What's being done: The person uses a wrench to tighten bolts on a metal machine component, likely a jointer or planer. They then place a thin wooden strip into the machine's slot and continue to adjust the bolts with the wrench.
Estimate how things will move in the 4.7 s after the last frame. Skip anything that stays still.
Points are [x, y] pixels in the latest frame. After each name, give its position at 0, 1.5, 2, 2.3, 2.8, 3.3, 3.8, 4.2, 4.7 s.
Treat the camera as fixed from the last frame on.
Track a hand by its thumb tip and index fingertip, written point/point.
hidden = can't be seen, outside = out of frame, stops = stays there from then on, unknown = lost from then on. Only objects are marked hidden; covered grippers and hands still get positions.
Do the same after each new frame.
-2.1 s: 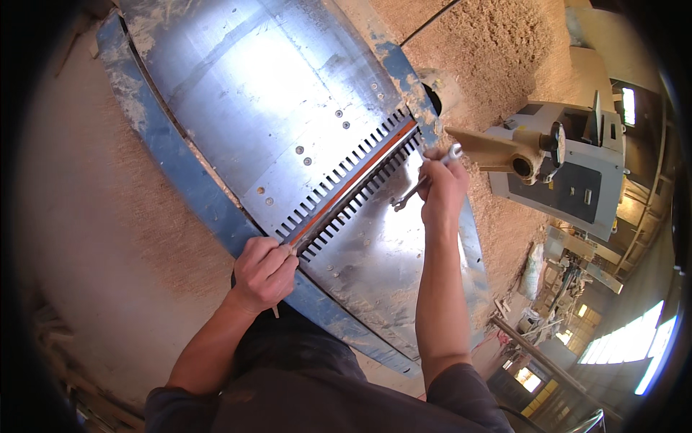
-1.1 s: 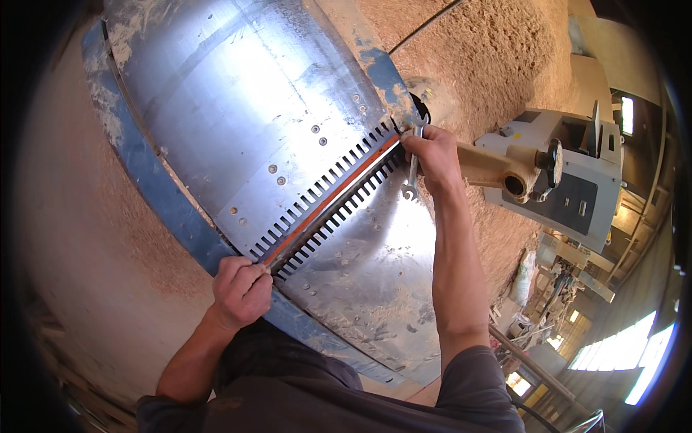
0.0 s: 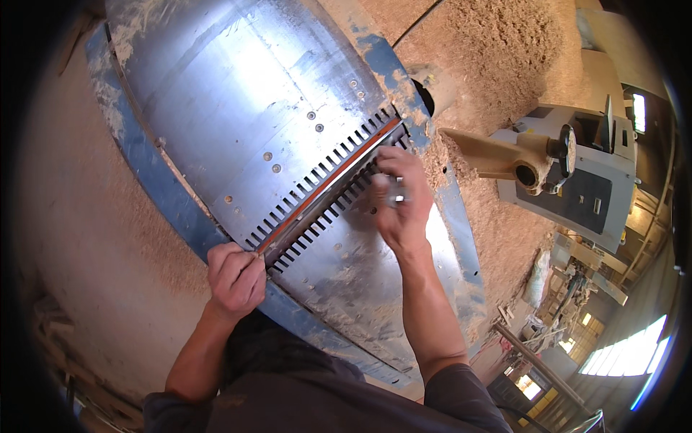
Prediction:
steel open-end wrench: [389, 184] [386, 177] [365, 207] [366, 206] [386, 171] [369, 215] [347, 230] [386, 188] [369, 206]
right hand: [387, 171]/[391, 166] [394, 165]/[383, 168] [346, 202]/[351, 198] [350, 198]/[351, 196] [386, 161]/[383, 156] [369, 217]/[370, 212] [335, 226]/[335, 218] [387, 181]/[388, 178] [358, 202]/[354, 198]

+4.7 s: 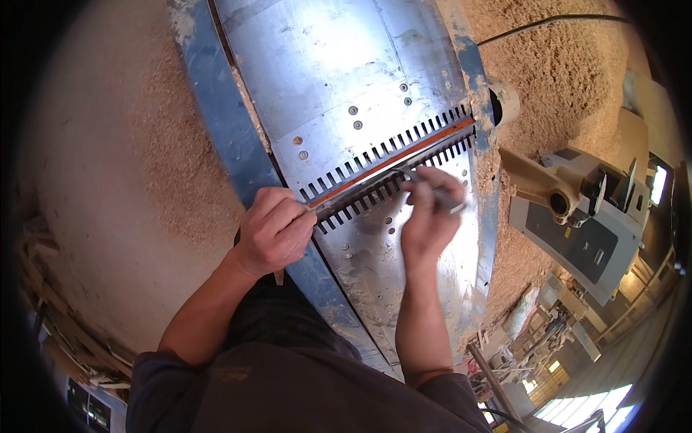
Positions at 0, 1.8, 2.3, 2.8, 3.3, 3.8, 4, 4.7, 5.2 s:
steel open-end wrench: [431, 189] [375, 223] [413, 202] [327, 253] [431, 199] [483, 153] stops
right hand: [421, 183]/[420, 177] [360, 214]/[368, 210] [404, 197]/[409, 194] [323, 240]/[327, 235] [437, 184]/[438, 175] [479, 130]/[476, 127] [473, 126]/[471, 125] stops

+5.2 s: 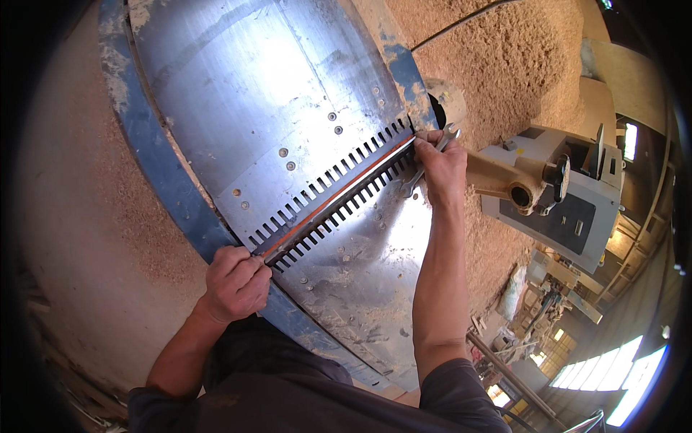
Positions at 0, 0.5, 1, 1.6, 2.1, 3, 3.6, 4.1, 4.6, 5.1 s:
steel open-end wrench: [431, 159] [431, 159] [430, 157] [437, 151] [439, 152] [435, 161] [439, 173] [402, 195] [425, 190] [419, 179]
right hand: [416, 139]/[417, 139] [416, 138]/[416, 139] [415, 136]/[416, 136] [421, 134]/[419, 133] [421, 137]/[419, 137] [428, 137]/[425, 142] [431, 162]/[437, 160] [388, 178]/[394, 178] [415, 179]/[419, 178] [417, 167]/[412, 168]

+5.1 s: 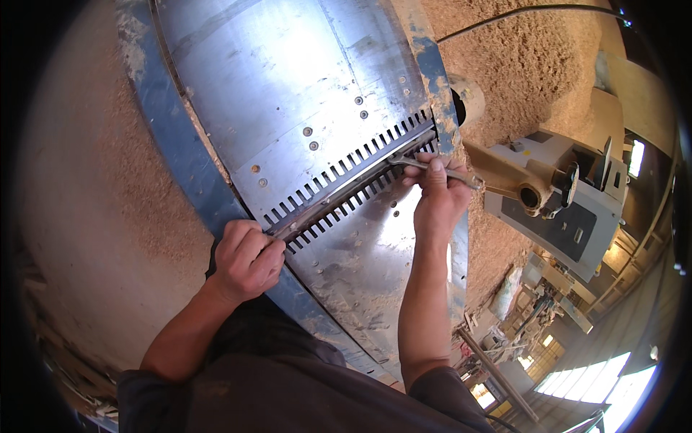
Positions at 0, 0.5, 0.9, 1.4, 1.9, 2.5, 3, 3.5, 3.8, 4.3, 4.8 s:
steel open-end wrench: [436, 170] [382, 214] [410, 197] [337, 252] [347, 248] [368, 234] [447, 189] [447, 170] [448, 170] [452, 174] [444, 151]
right hand: [435, 158]/[429, 159] [367, 202]/[375, 203] [406, 189]/[406, 188] [321, 236]/[329, 234] [331, 243]/[339, 242] [371, 226]/[371, 225] [451, 183]/[449, 176] [452, 161]/[449, 155] [450, 160]/[448, 155] [455, 151]/[451, 146] [435, 132]/[432, 134]

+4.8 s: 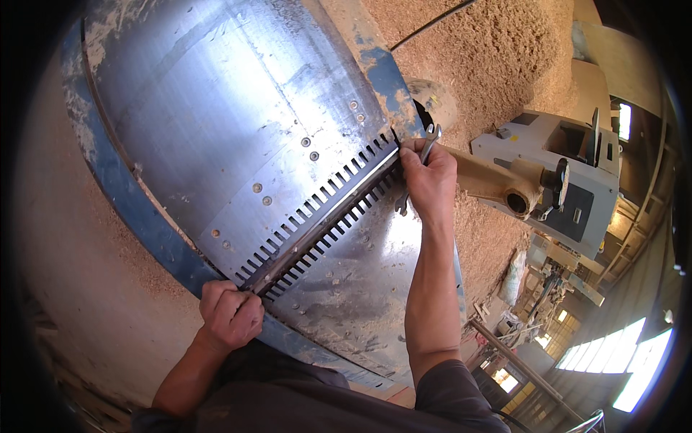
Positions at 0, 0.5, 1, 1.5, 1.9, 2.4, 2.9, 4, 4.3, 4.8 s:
left hand: [244, 301]/[253, 299] [246, 300]/[254, 299] [247, 300]/[255, 298] [256, 295]/[258, 295] [257, 295]/[260, 295] [258, 296]/[259, 296] [250, 303]/[256, 301] [264, 319]/[251, 290] stops
right hand: [406, 150]/[403, 151] [401, 149]/[401, 151] [404, 147]/[401, 152] [411, 139]/[407, 142] [413, 138]/[409, 144] [412, 138]/[408, 143] [405, 147]/[402, 149] [412, 139]/[409, 142] stops

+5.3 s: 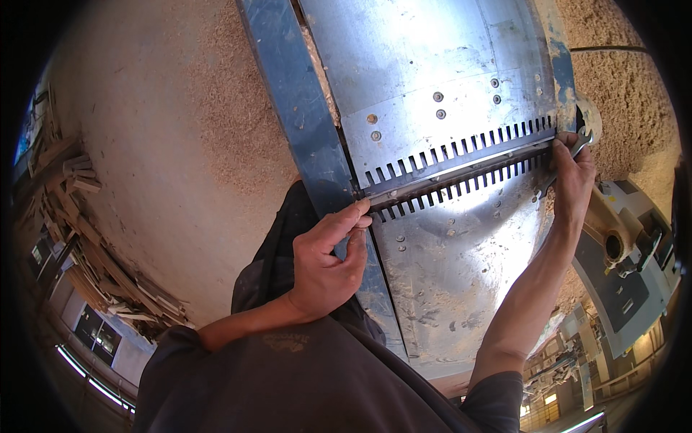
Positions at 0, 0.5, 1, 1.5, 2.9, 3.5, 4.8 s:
left hand: [358, 232]/[364, 202] [357, 231]/[363, 202] [356, 230]/[357, 200] [356, 218]/[367, 204] [358, 241]/[316, 189] [350, 230]/[321, 187] [358, 216]/[369, 209]

